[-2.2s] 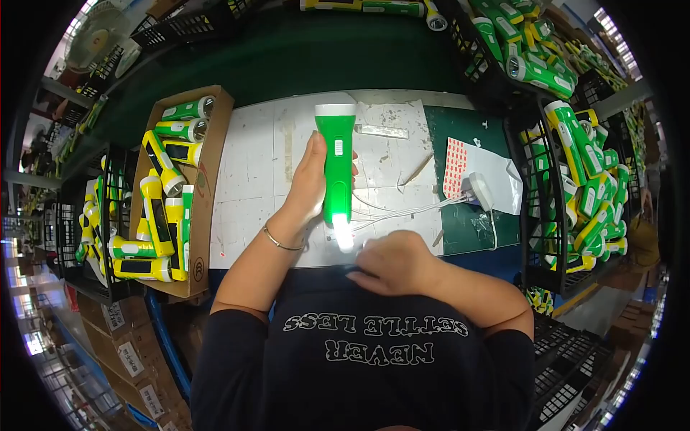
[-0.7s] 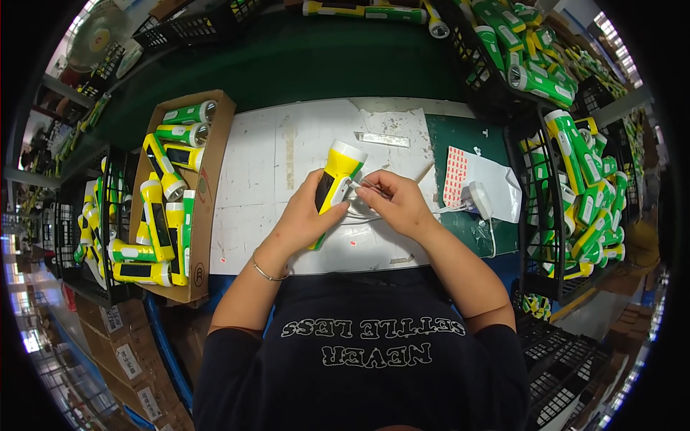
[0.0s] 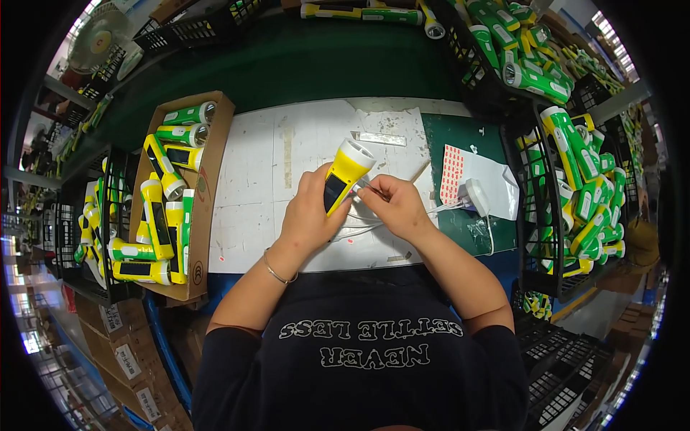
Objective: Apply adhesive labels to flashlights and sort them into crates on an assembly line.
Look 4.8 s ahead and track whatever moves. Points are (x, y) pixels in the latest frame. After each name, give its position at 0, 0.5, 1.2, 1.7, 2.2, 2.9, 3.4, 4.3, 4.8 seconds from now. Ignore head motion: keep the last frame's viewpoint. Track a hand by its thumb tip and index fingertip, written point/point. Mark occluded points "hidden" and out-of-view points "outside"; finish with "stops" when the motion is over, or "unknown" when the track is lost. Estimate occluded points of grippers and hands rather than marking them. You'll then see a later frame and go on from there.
green and yellow flashlight: (342, 181) (499, 136) (596, 122) hidden hidden hidden hidden hidden hidden
green and yellow flashlight: (430, 20) (430, 20) (430, 20) (430, 20) (426, 20) (342, 116) (335, 173) stops
left hand: (345, 204)/(330, 166) (339, 163)/(352, 128) (335, 142)/(344, 128) (313, 153)/(317, 140) (322, 152)/(324, 135) (344, 163)/(323, 122) (335, 146)/(353, 150) (345, 151)/(350, 149) (333, 146)/(346, 146)
right hand: (359, 195)/(364, 202) (479, 208)/(491, 192) (601, 107)/(610, 106) (433, 42)/(428, 31) (425, 53)/(422, 34) (337, 110)/(343, 109) (397, 141)/(384, 144) (351, 202)/(360, 199) (335, 199)/(362, 201)

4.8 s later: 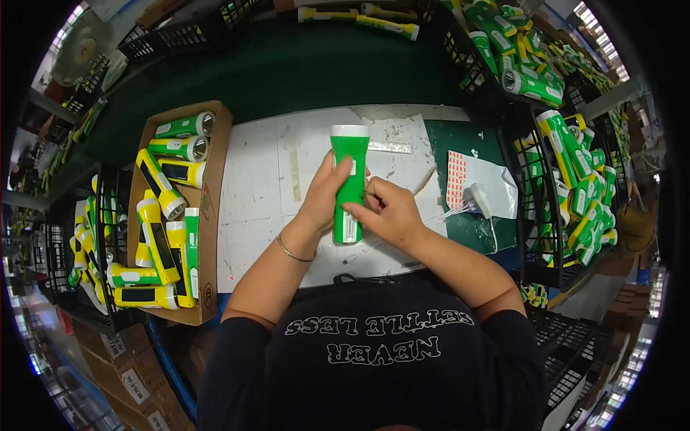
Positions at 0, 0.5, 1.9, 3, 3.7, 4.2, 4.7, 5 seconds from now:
green and yellow flashlight: (349, 183) (366, 194) (352, 189) (613, 206) hidden hidden hidden hidden
green and yellow flashlight: (388, 27) (388, 27) (388, 27) (388, 27) (395, 33) (392, 66) (347, 197) (345, 186)
left hand: (345, 158)/(356, 157) (369, 216)/(362, 177) (358, 220)/(340, 188) (357, 172)/(364, 151) (334, 174)/(333, 154) (336, 175)/(317, 140) (348, 170)/(366, 174) (336, 159)/(357, 170)
right hand: (348, 212)/(376, 213) (386, 208)/(376, 162) (372, 200)/(379, 205) (609, 213)/(599, 228) (417, 45)/(419, 33) (392, 45)/(409, 33) (359, 143)/(381, 134) (388, 184)/(391, 182)

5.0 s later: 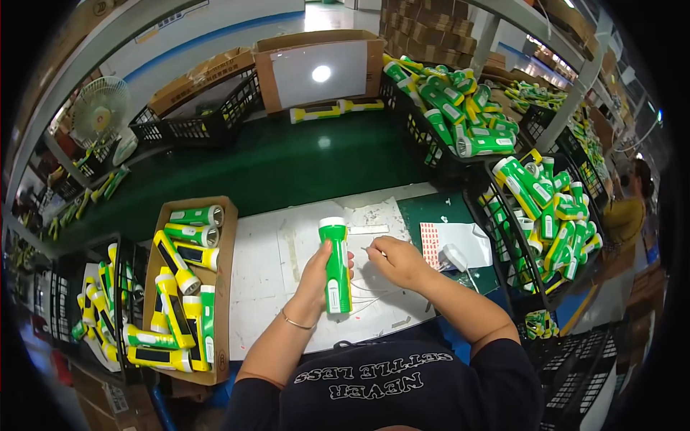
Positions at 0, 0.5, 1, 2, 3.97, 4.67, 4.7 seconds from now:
green and yellow flashlight: (336, 265) (340, 260) (338, 259) (337, 269) (568, 192) hidden hidden
left hand: (325, 241)/(343, 249) (335, 239)/(344, 240) (343, 247)/(341, 242) (336, 297)/(324, 272) (346, 250)/(350, 232) (318, 245)/(318, 234) (321, 246)/(321, 235)
right hand: (368, 255)/(372, 254) (354, 279)/(361, 276) (341, 283)/(360, 279) (356, 277)/(348, 245) (568, 197)/(568, 216) (360, 126)/(364, 118) (356, 124)/(360, 116)

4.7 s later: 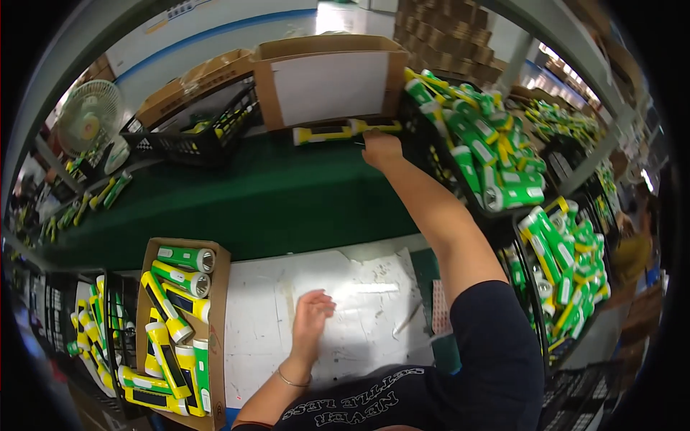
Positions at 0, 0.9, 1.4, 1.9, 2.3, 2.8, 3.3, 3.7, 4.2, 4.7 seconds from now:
green and yellow flashlight: (322, 134) (327, 145) (327, 152) (324, 148) (312, 179) (314, 309) (327, 318) (329, 323) (336, 326) (331, 330)
left hand: (321, 310)/(320, 292) (325, 318)/(328, 298) (324, 314)/(329, 298) (326, 313)/(332, 299) (313, 307)/(323, 290) (316, 303)/(325, 300) (314, 297)/(336, 300) (318, 297)/(336, 306) (332, 303)/(343, 302) (312, 302)/(337, 304)
right hand: (364, 151)/(369, 142) (352, 160)/(355, 143) (367, 168)/(364, 163) (350, 158)/(351, 152) (322, 189)/(327, 197) (381, 313)/(362, 323) (374, 335)/(364, 344) (368, 341)/(363, 353) (363, 341)/(366, 338) (358, 389)/(365, 385)

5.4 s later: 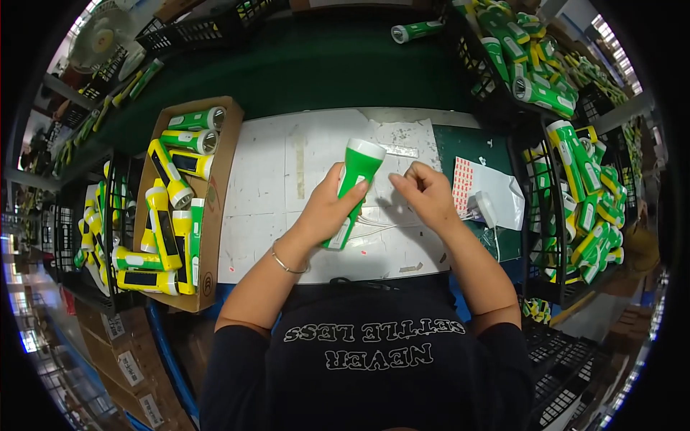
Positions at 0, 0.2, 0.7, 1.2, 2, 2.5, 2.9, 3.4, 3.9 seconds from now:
green and yellow flashlight: (351, 192) (371, 195) (351, 209) (329, 182) (358, 182) (362, 190) (360, 185) (352, 171) (540, 161)
white charging cable: (390, 225) (390, 225) (375, 223) (364, 222) (378, 222) (388, 226) (381, 228) (381, 227) (386, 219)
left hand: (365, 187)/(360, 177) (371, 215)/(364, 186) (338, 246)/(335, 213) (339, 208)/(321, 187) (352, 209)/(341, 176) (357, 219)/(347, 184) (356, 214)/(343, 181) (349, 195)/(334, 164) (292, 171)/(292, 124)
right hand: (387, 187)/(408, 190) (393, 199)/(393, 155) (380, 227)/(369, 174) (361, 212)/(367, 204) (366, 203)/(382, 216) (374, 211)/(384, 222) (375, 200)/(380, 214) (380, 210)/(383, 221) (501, 208)/(506, 190)

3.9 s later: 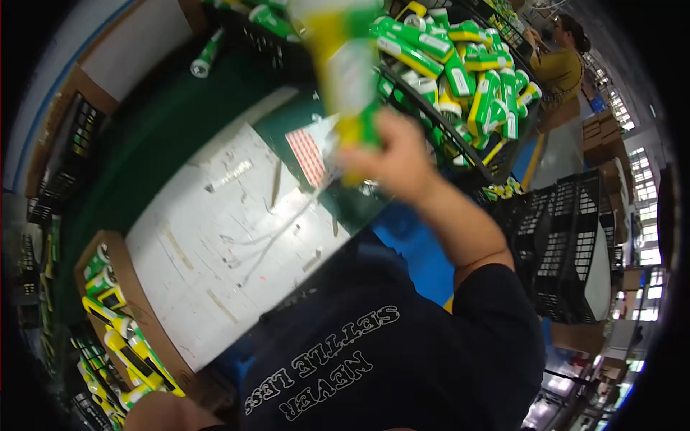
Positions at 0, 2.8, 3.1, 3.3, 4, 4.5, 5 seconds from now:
green and yellow flashlight: (208, 53) (208, 53) (183, 54) (192, 49) (169, 198) (216, 246) (210, 239)
right hand: (333, 158)/(336, 134) (234, 77)/(222, 51) (199, 82)/(190, 54) (188, 88)/(184, 63) (212, 156)/(198, 125) (284, 206)/(277, 206) (254, 234)/(259, 228)

